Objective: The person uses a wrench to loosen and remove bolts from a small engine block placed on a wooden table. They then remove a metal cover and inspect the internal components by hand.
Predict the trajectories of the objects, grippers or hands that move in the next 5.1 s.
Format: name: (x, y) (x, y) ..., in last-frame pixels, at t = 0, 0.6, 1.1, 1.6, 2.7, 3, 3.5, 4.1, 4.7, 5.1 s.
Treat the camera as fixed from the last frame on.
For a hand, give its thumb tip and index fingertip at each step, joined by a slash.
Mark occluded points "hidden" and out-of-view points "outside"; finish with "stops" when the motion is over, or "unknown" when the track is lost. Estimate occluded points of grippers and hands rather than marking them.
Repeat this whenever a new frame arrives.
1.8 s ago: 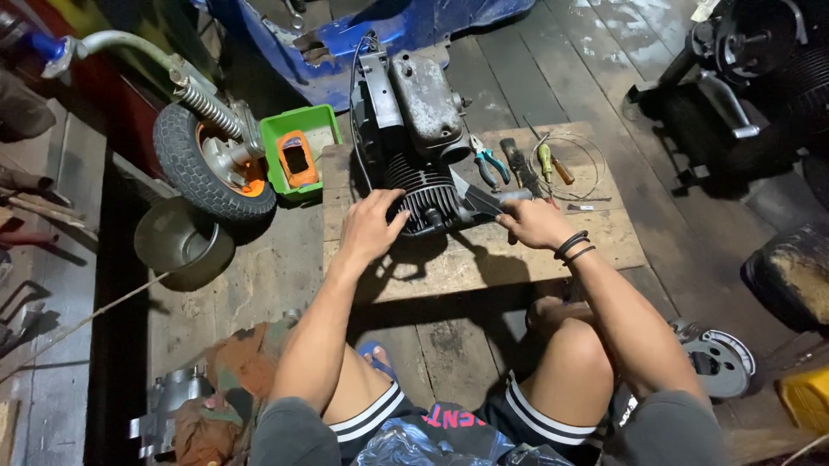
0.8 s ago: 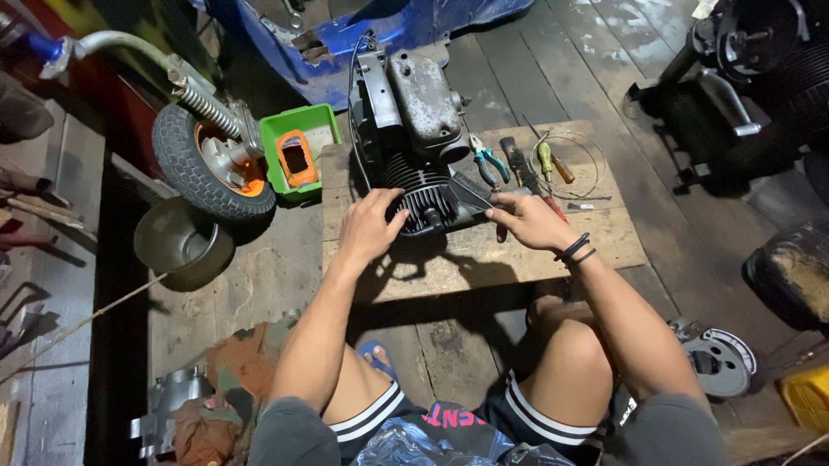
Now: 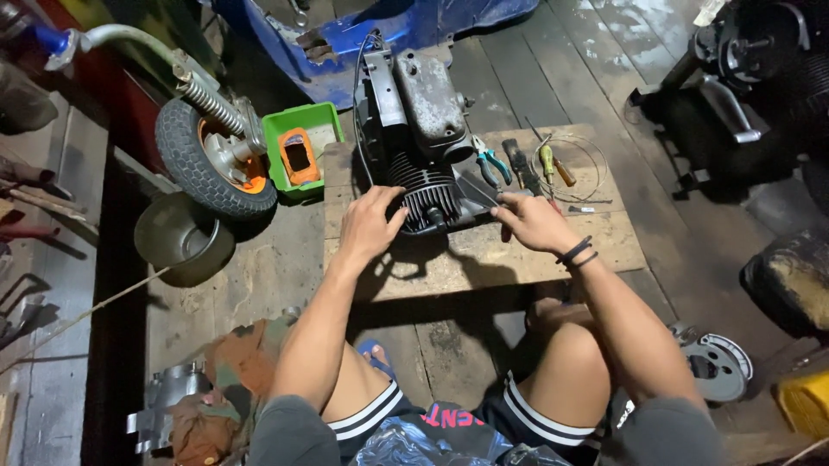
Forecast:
black cleaning brush: (479, 194) (431, 190) (416, 195) (407, 198) (394, 179) (380, 192) (382, 193) (385, 190) (406, 179) (411, 173)
left hand: (405, 211)/(403, 189) (432, 204)/(433, 216) (430, 209)/(421, 171) (415, 209)/(405, 218) (399, 191)/(390, 188) (381, 200)/(373, 198) (379, 201)/(375, 202) (386, 200)/(378, 196) (411, 188)/(405, 188) (414, 184)/(407, 183)
right hand: (493, 214)/(492, 218) (445, 208)/(442, 228) (434, 208)/(430, 244) (466, 207)/(463, 203) (475, 215)/(470, 208) (477, 212)/(472, 205) (480, 215)/(478, 205) (484, 210)/(483, 203) stops

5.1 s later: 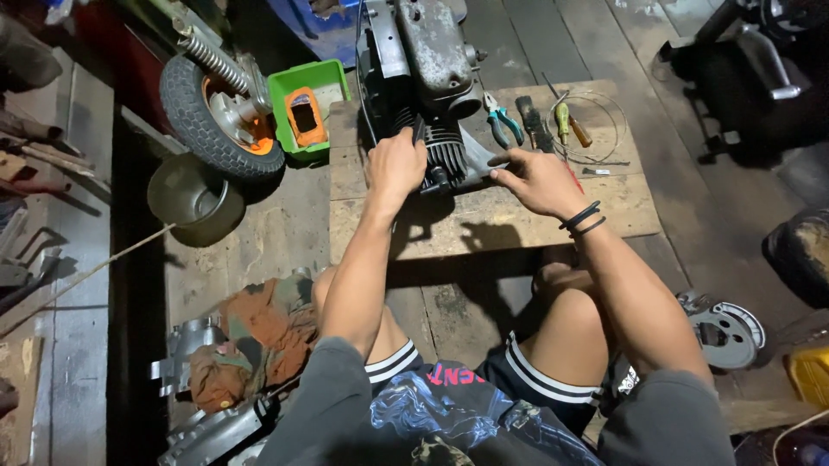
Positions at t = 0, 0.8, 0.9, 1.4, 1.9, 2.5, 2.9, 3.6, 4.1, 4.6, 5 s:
black cleaning brush: (417, 135) (392, 150) (389, 151) (390, 144) (376, 140) (383, 139) (393, 131) (404, 122) (383, 137) (383, 139) (402, 125)
left hand: (420, 145)/(413, 145) (391, 160)/(386, 156) (387, 161)/(383, 157) (392, 156)/(384, 152) (384, 147)/(375, 145) (387, 145)/(379, 137) (398, 139)/(390, 132) (412, 129)/(402, 121) (388, 144)/(376, 137) (384, 145)/(374, 139) (407, 132)/(400, 132)

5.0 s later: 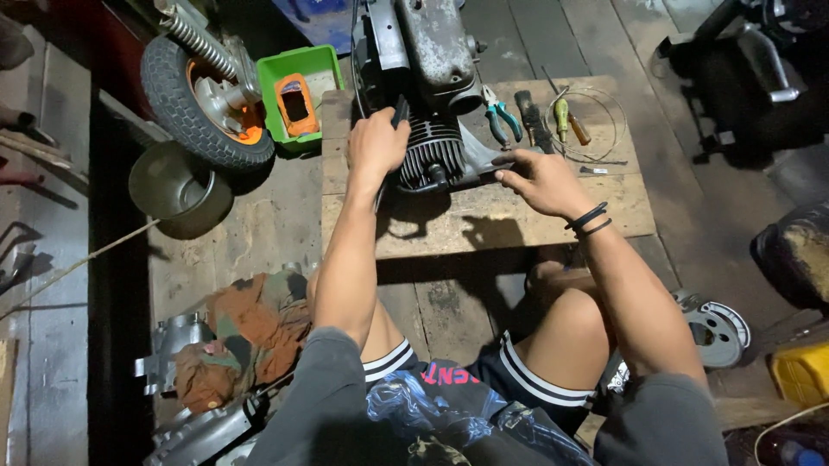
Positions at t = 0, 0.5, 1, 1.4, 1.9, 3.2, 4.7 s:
black cleaning brush: (399, 115) (397, 115) (380, 130) (371, 122) (385, 116) (349, 128) (378, 172)
left hand: (404, 123)/(397, 122) (403, 123)/(398, 123) (384, 138)/(372, 131) (375, 133)/(364, 123) (386, 126)/(379, 118) (363, 133)/(358, 137) (380, 173)/(382, 176)

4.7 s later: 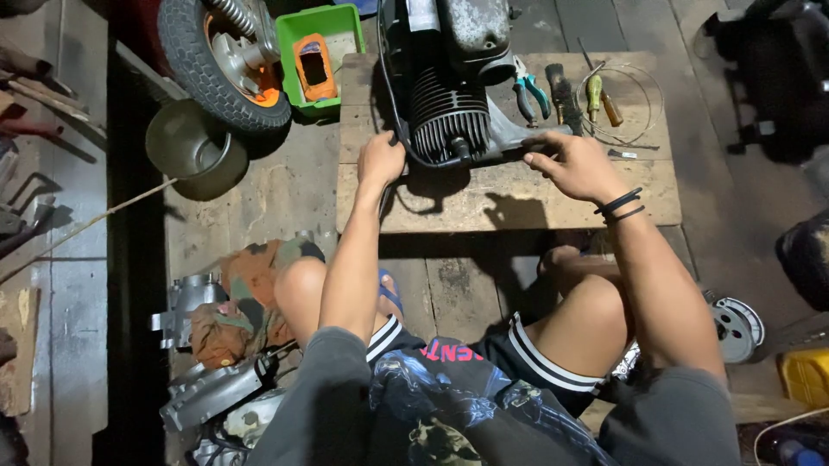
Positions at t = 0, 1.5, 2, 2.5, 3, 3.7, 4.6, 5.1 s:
black cleaning brush: (399, 140) (400, 138) (400, 141) (403, 108) (395, 134) (406, 111) (383, 129) (405, 99)
left hand: (402, 141)/(402, 145) (403, 136)/(403, 145) (406, 129)/(405, 138) (414, 108)/(413, 119) (395, 127)/(397, 137) (413, 115)/(409, 127) (392, 130)/(391, 135) (415, 105)/(408, 120)

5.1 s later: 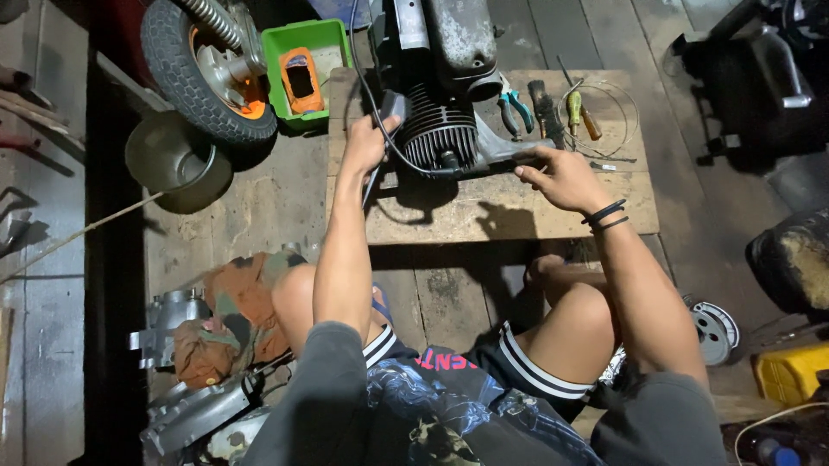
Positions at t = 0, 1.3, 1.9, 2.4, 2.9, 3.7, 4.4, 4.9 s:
black cleaning brush: (391, 114) (383, 123) (389, 173) (387, 139) (384, 145) (382, 142) (425, 124) (432, 162)
left hand: (401, 119)/(395, 134) (389, 128)/(387, 137) (400, 160)/(400, 167) (389, 139)/(392, 145) (388, 144)/(388, 151) (380, 139)/(382, 148) (436, 132)/(436, 144) (415, 130)/(412, 129)
right hand: (520, 171)/(519, 160) (521, 168)/(522, 155) (521, 162)/(521, 153) (518, 163)/(521, 155) (521, 166)/(518, 154) (514, 163)/(520, 160) (435, 180)/(435, 158) (454, 180)/(451, 168)

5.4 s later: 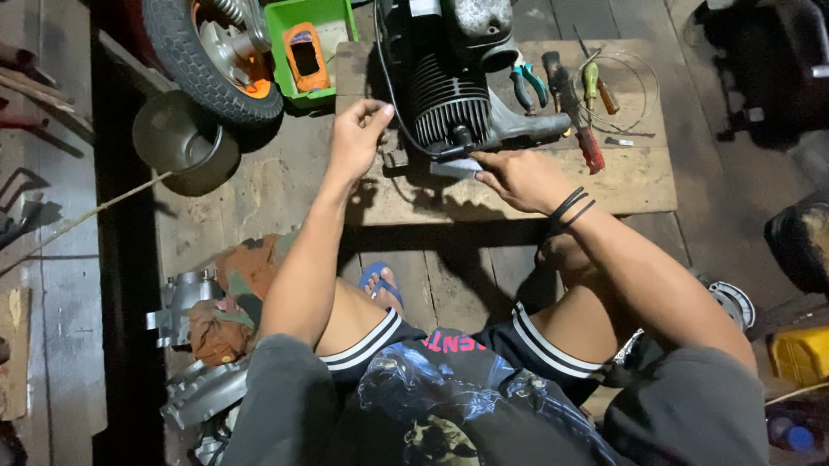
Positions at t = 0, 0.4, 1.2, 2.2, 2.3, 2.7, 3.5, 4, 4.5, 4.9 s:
black cleaning brush: (457, 167) (465, 168) (490, 161) (484, 158) (478, 161) (488, 155) (506, 155) (500, 145) stops
right hand: (476, 175)/(476, 160) (494, 177)/(486, 161) (518, 161)/(530, 160) (506, 154)/(511, 153) (500, 155)/(499, 152) (510, 149)/(516, 153) (523, 144)/(533, 147) (520, 141)/(524, 140) (511, 146)/(522, 146) (518, 148)/(538, 147)

